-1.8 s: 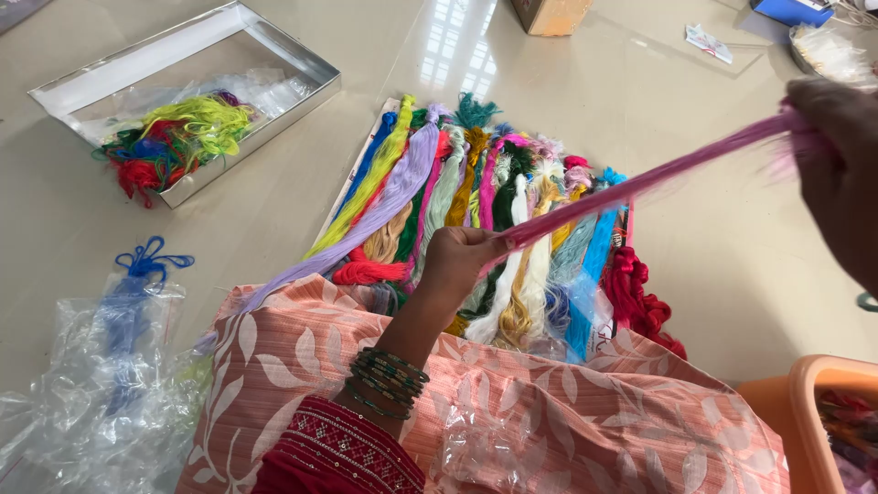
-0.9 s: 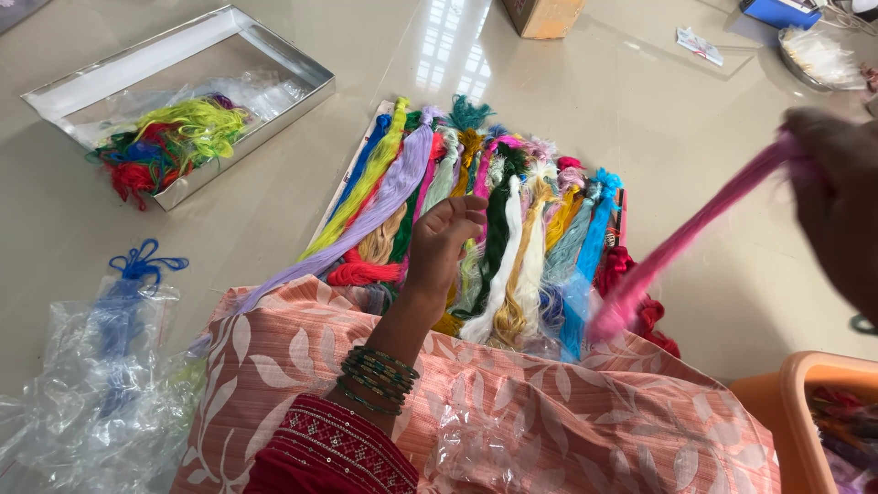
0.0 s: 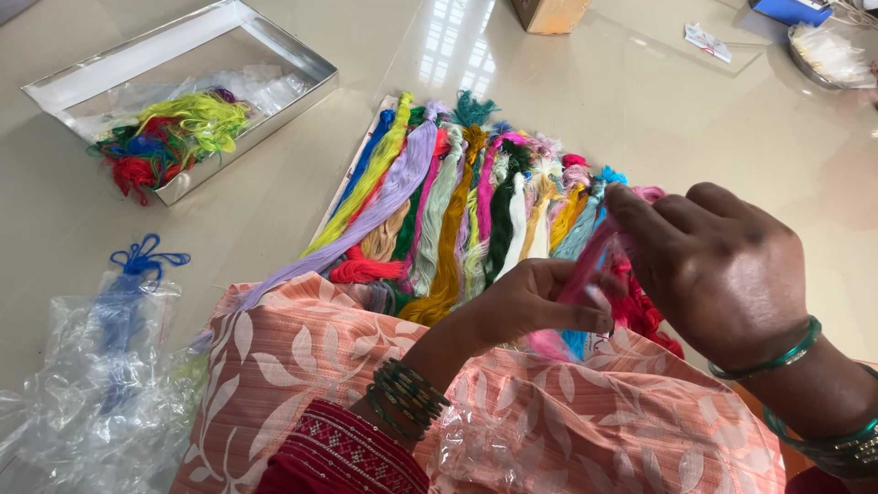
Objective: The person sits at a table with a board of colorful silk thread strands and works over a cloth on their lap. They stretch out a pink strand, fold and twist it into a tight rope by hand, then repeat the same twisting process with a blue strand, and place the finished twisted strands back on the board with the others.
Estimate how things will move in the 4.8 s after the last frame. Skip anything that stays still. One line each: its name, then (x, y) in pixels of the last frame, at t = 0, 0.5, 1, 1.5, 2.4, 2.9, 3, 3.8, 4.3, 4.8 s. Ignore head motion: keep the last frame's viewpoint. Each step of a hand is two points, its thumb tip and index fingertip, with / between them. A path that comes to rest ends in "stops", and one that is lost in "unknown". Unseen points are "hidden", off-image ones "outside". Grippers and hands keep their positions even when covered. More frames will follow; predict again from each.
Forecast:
pink silk thread skein: (587, 263) (598, 238) (528, 263) (589, 299) (538, 279) (536, 275) (541, 274) (544, 269) (539, 267) (532, 275)
left hand: (595, 321)/(613, 293) (529, 238)/(540, 260) (498, 226)/(512, 239) (571, 305)/(573, 324) (544, 265)/(562, 277) (538, 269)/(536, 285) (533, 267)/(535, 278) (535, 268)/(534, 268) (530, 270)/(536, 269) (526, 267)/(532, 271)
right hand: (624, 235)/(615, 189) (689, 249)/(689, 233) (582, 373)/(572, 347) (653, 315)/(647, 275) (570, 276)/(539, 272) (547, 283)/(528, 282) (556, 276)/(533, 276) (574, 269)/(565, 255) (566, 266)/(547, 252) (553, 279)/(555, 234)

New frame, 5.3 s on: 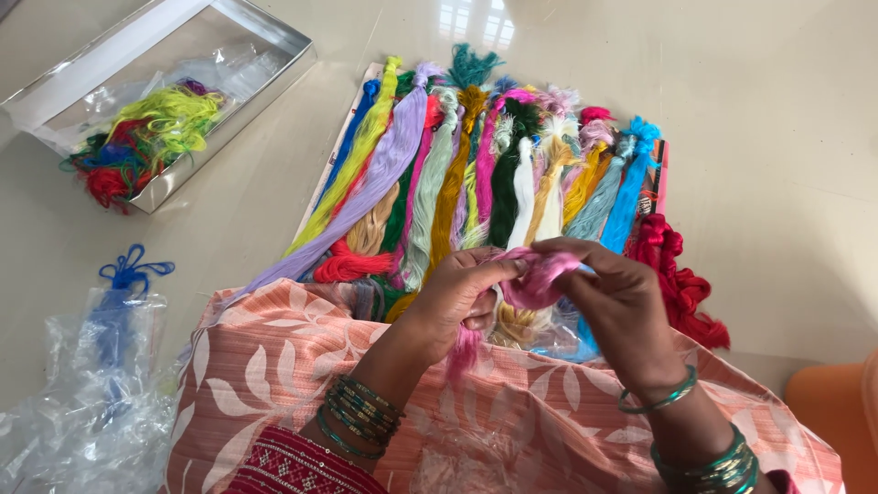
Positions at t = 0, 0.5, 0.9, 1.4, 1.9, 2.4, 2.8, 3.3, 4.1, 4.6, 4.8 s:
pink silk thread skein: (530, 277) (534, 268) (528, 268) (548, 274) (543, 278) (535, 266) (545, 257) (584, 245) (566, 249) (574, 264) (561, 271)
left hand: (512, 265)/(514, 272) (522, 297)/(514, 283) (489, 280)/(503, 264) (497, 286)/(525, 276) (493, 276)/(509, 257) (488, 272)/(508, 251) (510, 295)/(513, 262) (498, 295)/(513, 300) (453, 231)/(460, 250) (460, 260)/(449, 270) (464, 255)/(463, 255)
right hand: (559, 273)/(543, 249) (586, 251)/(554, 239) (594, 254)/(580, 278) (601, 248)/(559, 246) (580, 258)/(552, 249) (576, 258)/(555, 254) (626, 228)/(609, 216) (699, 209)/(688, 195) (663, 219)/(648, 208) (635, 225)/(620, 214) (602, 239)/(590, 223)

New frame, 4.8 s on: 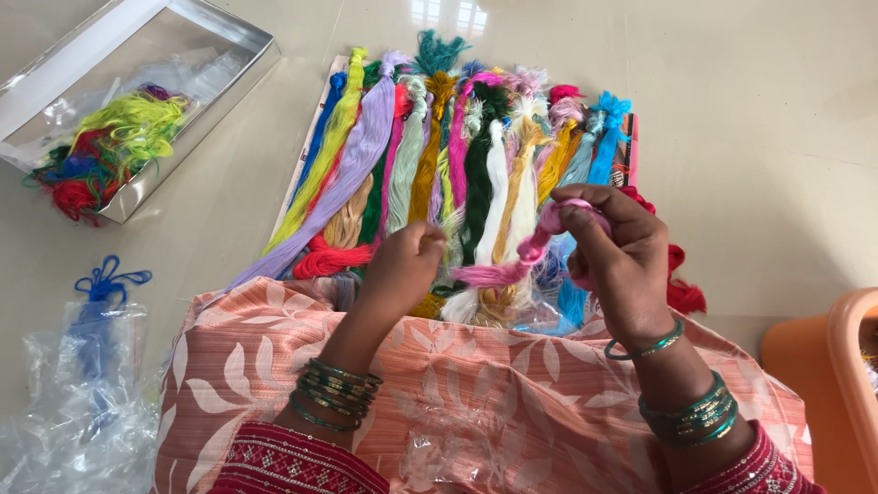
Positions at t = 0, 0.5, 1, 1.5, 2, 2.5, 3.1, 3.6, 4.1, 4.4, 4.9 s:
pink silk thread skein: (532, 248) (543, 238) (552, 226) (533, 229) (482, 273) (497, 279) (499, 274) stops
left hand: (442, 241)/(442, 242) (548, 309)/(527, 250) (501, 258)/(509, 272) (467, 250)/(472, 272) (474, 219)/(483, 270) (503, 299)/(499, 309) (500, 288)/(501, 307) (495, 266)/(490, 291) (501, 279)/(507, 273) (495, 271)/(494, 262) (491, 256)/(500, 265)
right hand: (570, 214)/(558, 199) (620, 203)/(607, 180) (685, 177)/(671, 162) (639, 186)/(626, 178) (496, 285)/(487, 272) (515, 276)/(499, 258) (514, 259)/(487, 258) (514, 261)/(488, 249) (512, 267)/(496, 256) (520, 262)/(504, 260) (526, 250)/(507, 238)

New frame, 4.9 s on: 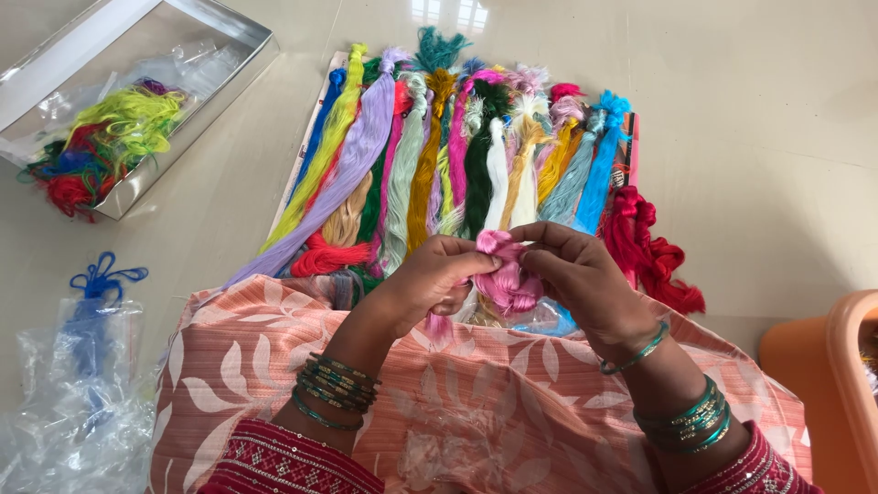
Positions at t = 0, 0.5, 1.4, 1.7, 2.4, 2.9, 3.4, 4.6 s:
pink silk thread skein: (503, 273) (496, 262) (488, 264) (486, 264) (475, 253) (492, 254) (514, 236) (566, 262)
left hand: (491, 259)/(500, 269) (481, 244)/(484, 258) (484, 245)/(486, 259) (484, 245)/(487, 260) (470, 237)/(477, 256) (467, 232)/(479, 249) (461, 229)/(473, 256) (449, 205)/(475, 234)
right hand: (527, 254)/(507, 241) (520, 242)/(506, 243) (505, 257)/(498, 233) (492, 271)/(493, 233) (504, 256)/(508, 251) (528, 246)/(523, 249) (573, 221)/(556, 223) (570, 271)/(559, 246)

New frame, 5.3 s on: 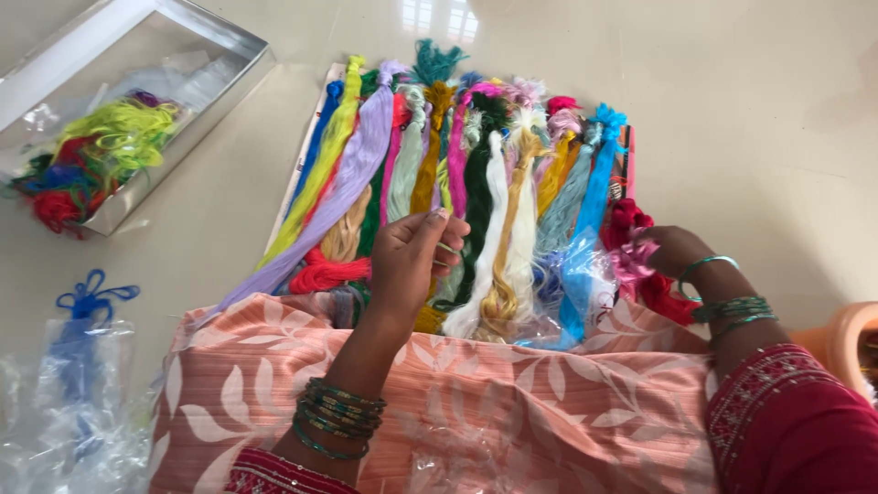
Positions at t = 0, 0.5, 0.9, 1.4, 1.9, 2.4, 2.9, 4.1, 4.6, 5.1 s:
turquoise blue silk thread skein: (590, 220) (590, 220) (590, 220) (590, 220) (590, 220) (585, 200) (587, 194) (467, 203) (437, 205) (493, 210)
small clear plastic wrapper: (586, 268) (588, 282) (685, 294) hidden hidden hidden hidden (684, 300) stops
left hand: (439, 213)/(461, 228) (435, 208)/(457, 223) (443, 215)/(462, 232) (453, 218)/(472, 235) (466, 227)/(482, 243) (468, 229)/(486, 246) (467, 234)/(483, 249) (462, 229)/(484, 241) (438, 221)/(447, 230) (475, 247)/(470, 213)
right hand: (647, 259)/(635, 239) (587, 259)/(589, 235) (672, 237)/(668, 237) (602, 219)/(593, 209) (612, 169)/(616, 157) (610, 165)/(614, 149) (627, 171)/(629, 153) (481, 258)/(470, 236) (489, 274)/(475, 238) (479, 251)/(466, 246)

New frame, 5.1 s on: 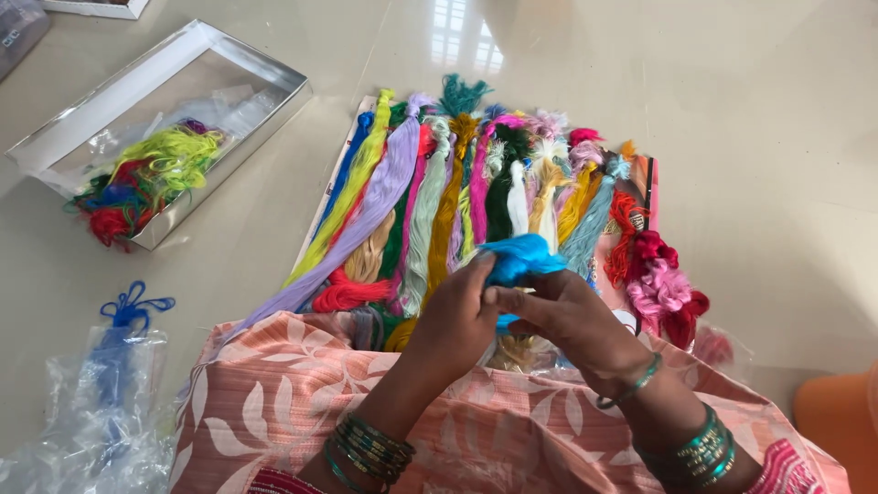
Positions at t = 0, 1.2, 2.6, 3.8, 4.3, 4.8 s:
turquoise blue silk thread skein: (519, 268) (524, 283) (516, 318) (640, 130) hidden (435, 379)
left hand: (497, 289)/(492, 253) (508, 283)/(508, 293) (520, 313)/(511, 290) (499, 267)/(507, 267) (550, 304)/(505, 209) (534, 298)/(532, 295)
right hand: (500, 297)/(487, 287) (598, 230)/(576, 244) (535, 292)/(525, 283) outside (675, 75)/(676, 60) (470, 300)/(488, 271)

